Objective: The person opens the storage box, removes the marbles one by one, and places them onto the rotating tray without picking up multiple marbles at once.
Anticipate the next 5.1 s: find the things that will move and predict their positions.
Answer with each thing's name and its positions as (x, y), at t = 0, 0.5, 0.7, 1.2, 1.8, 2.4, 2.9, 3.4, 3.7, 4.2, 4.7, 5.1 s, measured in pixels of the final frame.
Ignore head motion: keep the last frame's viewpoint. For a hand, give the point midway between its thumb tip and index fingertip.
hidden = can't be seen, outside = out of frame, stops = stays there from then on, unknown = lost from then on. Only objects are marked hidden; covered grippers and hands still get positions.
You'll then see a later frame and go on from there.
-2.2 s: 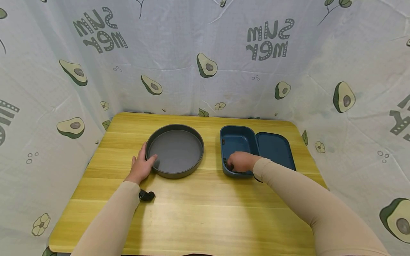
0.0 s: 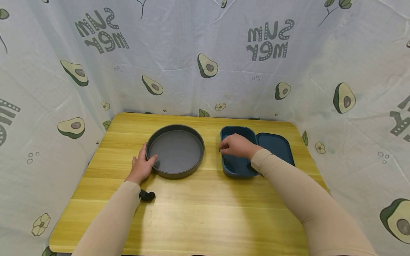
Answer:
dark glass marble: (220, 151) (208, 149) (204, 148) (194, 149) (192, 148) (192, 149) (192, 148) (187, 161) stops
right hand: (227, 153) (214, 150) (210, 150) (202, 150) (200, 151) (199, 151) (198, 150) (199, 150) (203, 148) (224, 148) (237, 162) (238, 169)

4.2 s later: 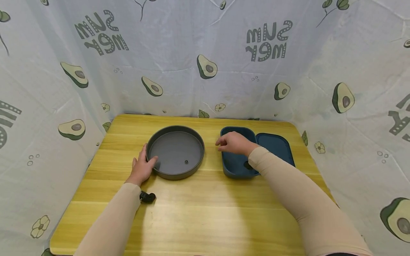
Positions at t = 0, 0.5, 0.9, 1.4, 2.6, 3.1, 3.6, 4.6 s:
green glass marble: hidden hidden hidden hidden (225, 156) (219, 147) (209, 144) (187, 149)
right hand: (224, 149) (237, 163) (238, 170) (240, 171) (235, 158) (228, 149) (216, 146) (195, 150)

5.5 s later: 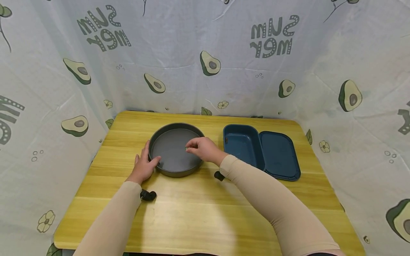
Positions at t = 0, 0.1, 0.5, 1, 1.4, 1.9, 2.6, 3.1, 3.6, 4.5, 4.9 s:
green glass marble: (187, 151) (187, 151) (166, 167) stops
right hand: (193, 151) (192, 151) (194, 149) (226, 142) (240, 158) (237, 157) (236, 159) (236, 159) (237, 158) (237, 148) (234, 144)

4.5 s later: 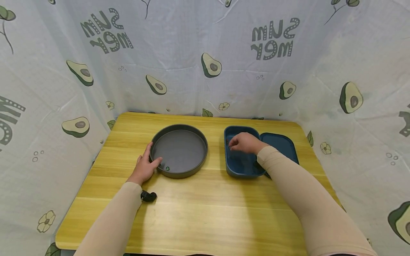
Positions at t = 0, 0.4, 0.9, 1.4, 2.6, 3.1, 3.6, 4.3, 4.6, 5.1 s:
brown glass marble: (230, 149) (228, 145) (222, 142) (211, 142) (186, 147) (183, 148) (175, 163) stops
right hand: (237, 149) (235, 145) (230, 142) (218, 143) (193, 149) (191, 150) (190, 151) (225, 147) (240, 160) (247, 173)

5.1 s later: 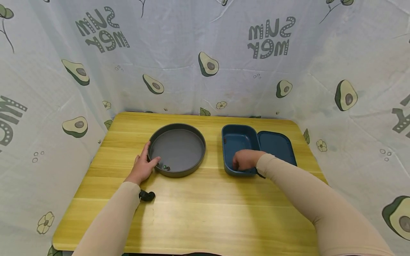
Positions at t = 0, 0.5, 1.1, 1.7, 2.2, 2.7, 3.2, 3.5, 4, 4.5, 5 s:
clear greenish glass marble: hidden hidden hidden hidden (231, 157) (230, 151) (225, 146) (222, 145) (214, 143) (203, 140) (196, 141)
right hand: (245, 171) (242, 170) (240, 168) (237, 165) (238, 161) (238, 152) (233, 147) (230, 145) (222, 144) (210, 142) (201, 144)

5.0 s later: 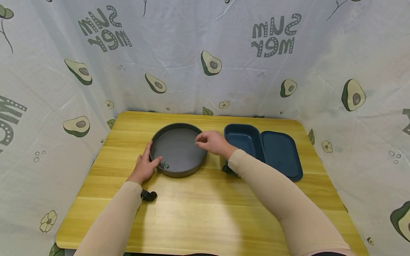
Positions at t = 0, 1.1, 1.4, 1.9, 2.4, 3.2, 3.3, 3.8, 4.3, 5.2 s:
clear greenish glass marble: (196, 143) (184, 148) (172, 162) stops
right hand: (203, 144) (193, 150) (194, 147) (228, 144) (244, 168) (242, 170) (242, 169) (239, 164) (236, 154) (237, 161)

